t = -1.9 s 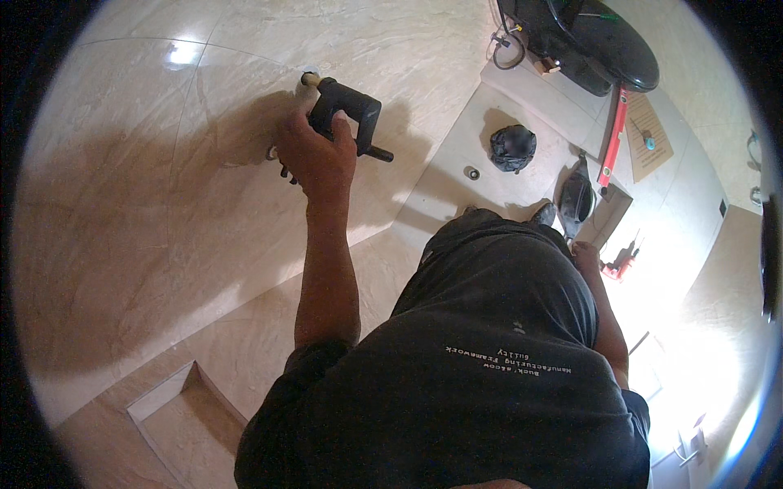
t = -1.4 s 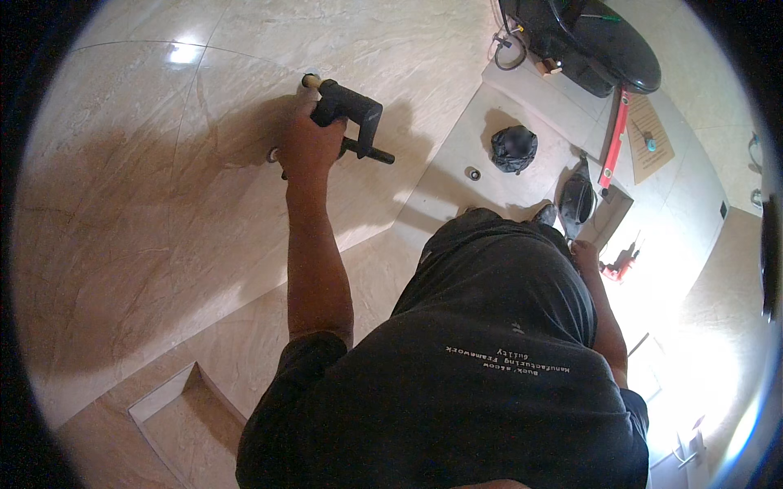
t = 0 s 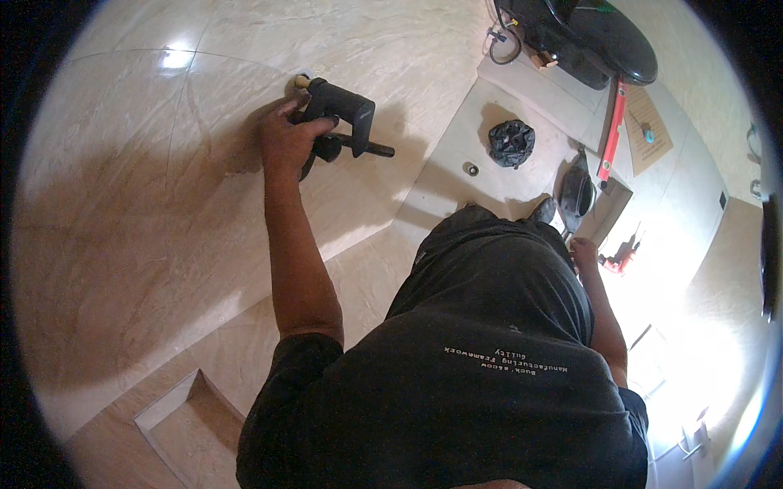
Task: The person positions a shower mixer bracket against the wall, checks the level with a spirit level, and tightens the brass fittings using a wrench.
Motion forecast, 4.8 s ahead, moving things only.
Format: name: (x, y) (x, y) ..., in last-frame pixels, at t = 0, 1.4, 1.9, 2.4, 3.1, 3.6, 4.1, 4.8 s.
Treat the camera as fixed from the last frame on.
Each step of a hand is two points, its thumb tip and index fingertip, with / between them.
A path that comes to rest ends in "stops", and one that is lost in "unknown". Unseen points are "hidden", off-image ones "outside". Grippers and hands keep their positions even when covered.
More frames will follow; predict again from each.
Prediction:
black shower mixer: (321, 115) (336, 101) (318, 127) (337, 119) stops
left hand: (330, 121)/(315, 103) (347, 111)/(334, 107) (302, 184)/(297, 183) (333, 164)/(300, 164) (326, 159)/(305, 159) (324, 158)/(311, 158) (323, 156)/(318, 155) (325, 156)/(316, 151)
right hand: (570, 240)/(570, 242) (378, 114)/(383, 90) (384, 112)/(374, 93) (394, 98)/(391, 81) (401, 102)/(394, 81) (401, 100)/(392, 80) (395, 102)/(392, 81) (405, 99)/(396, 79)

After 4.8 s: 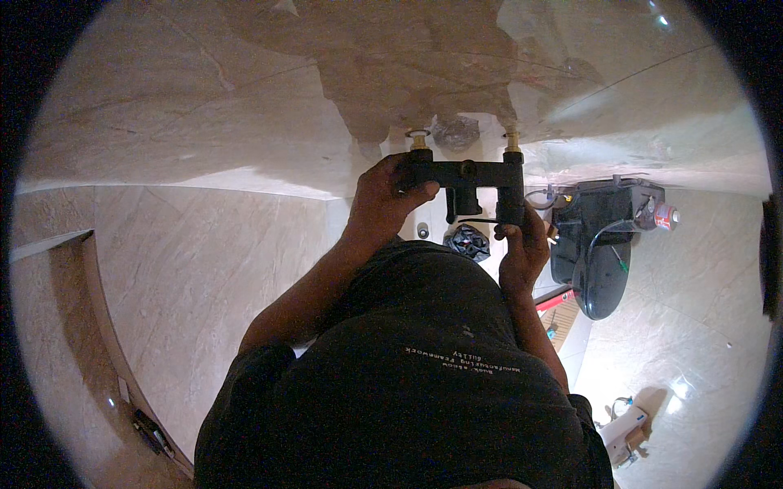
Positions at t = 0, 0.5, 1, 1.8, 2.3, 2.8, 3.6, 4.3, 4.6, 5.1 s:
left hand: (432, 186)/(419, 160) (435, 186)/(419, 156) (431, 173)/(422, 157) (416, 146)/(427, 161) (410, 147)/(425, 156) (404, 148)/(425, 151) (409, 148)/(421, 154) stops

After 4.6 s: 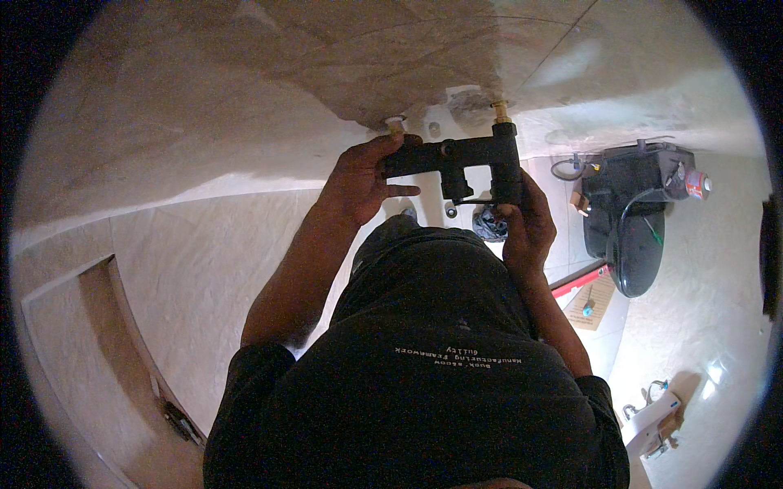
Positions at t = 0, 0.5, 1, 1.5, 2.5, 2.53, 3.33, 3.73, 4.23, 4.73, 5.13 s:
left hand: (396, 133)/(413, 139) (400, 131)/(410, 140) (382, 129)/(421, 132) (388, 124)/(420, 130) (411, 131)/(413, 153) (410, 132)/(412, 152) (401, 125)/(413, 144) (391, 163)/(408, 153) (416, 132)/(422, 146) (419, 122)/(416, 131) (402, 129)/(387, 147)
right hand: (504, 205)/(519, 173) (501, 204)/(519, 171) (503, 204)/(519, 173) (507, 204)/(520, 173) (500, 200)/(516, 169) (499, 200)/(516, 169) (502, 198)/(515, 169) (500, 201)/(515, 170) (506, 200)/(522, 172) (503, 197)/(521, 169) (493, 189)/(508, 163)

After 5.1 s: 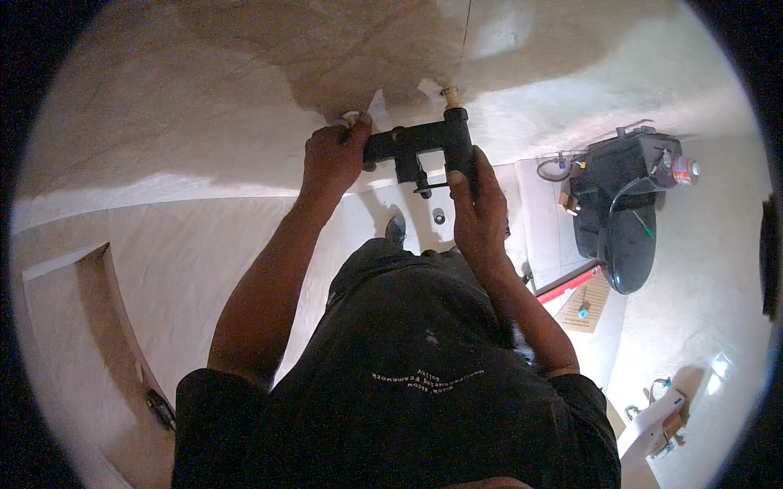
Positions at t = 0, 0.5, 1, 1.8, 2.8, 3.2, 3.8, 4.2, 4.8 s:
black shower mixer: (407, 141) (412, 141) (424, 143) (421, 145) (463, 141) (457, 141) (435, 147) (425, 141) (413, 137)
left hand: (370, 126)/(359, 145) (362, 120)/(377, 136) (377, 113)/(389, 131) (425, 182)/(435, 169) (438, 190)/(453, 166) (428, 173)/(449, 162) (445, 185)/(457, 180) (436, 182)/(443, 173) (349, 126)/(371, 135)
right hand: (454, 174)/(471, 151) (462, 174)/(476, 154) (471, 177)/(487, 157) (464, 173)/(490, 149) (371, 130)/(392, 129) (357, 128)/(378, 117) (489, 147)/(528, 142) (456, 166)/(468, 143) (453, 158)/(468, 139)

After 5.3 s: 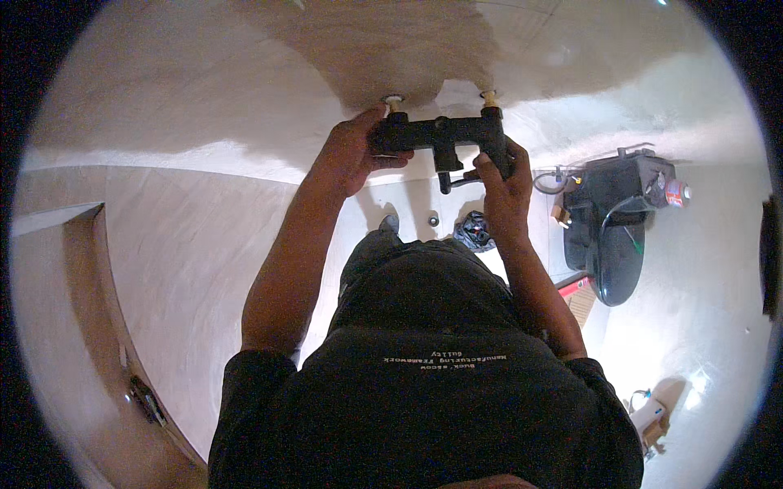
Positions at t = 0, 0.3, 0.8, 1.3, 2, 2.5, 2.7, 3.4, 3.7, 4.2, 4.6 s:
left hand: (383, 106)/(398, 118) (390, 116)/(397, 124) (385, 111)/(399, 118) (406, 118)/(401, 136) (397, 111)/(400, 129) (397, 114)/(407, 127) (394, 112)/(405, 134) (381, 114)/(404, 122) (394, 121)/(399, 127) (397, 120)/(406, 129) (407, 121)/(401, 139)

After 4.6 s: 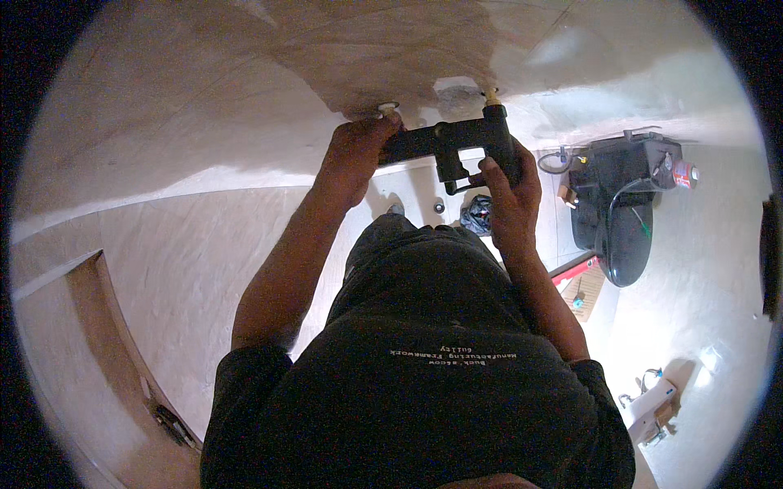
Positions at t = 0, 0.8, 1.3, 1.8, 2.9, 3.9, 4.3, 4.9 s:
left hand: (405, 124)/(400, 141) (395, 125)/(401, 135) (378, 108)/(404, 130) (379, 109)/(398, 120) (377, 111)/(394, 120) (393, 116)/(394, 135) (388, 112)/(398, 131) (403, 127)/(393, 141)

